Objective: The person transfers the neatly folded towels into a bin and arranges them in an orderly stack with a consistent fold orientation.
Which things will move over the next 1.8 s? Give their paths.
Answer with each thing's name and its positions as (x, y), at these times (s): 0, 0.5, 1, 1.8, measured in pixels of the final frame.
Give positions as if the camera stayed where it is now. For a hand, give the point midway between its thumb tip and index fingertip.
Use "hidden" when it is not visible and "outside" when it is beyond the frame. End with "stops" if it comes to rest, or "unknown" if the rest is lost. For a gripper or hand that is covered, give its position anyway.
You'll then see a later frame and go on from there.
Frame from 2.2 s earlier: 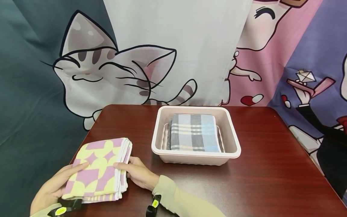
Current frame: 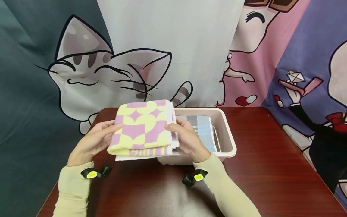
folded purple and yellow patterned towel: (144, 128) (175, 121) (191, 128) hidden
left hand: (121, 125) (153, 111) (175, 120) unknown
right hand: (164, 124) (195, 117) (206, 121) unknown

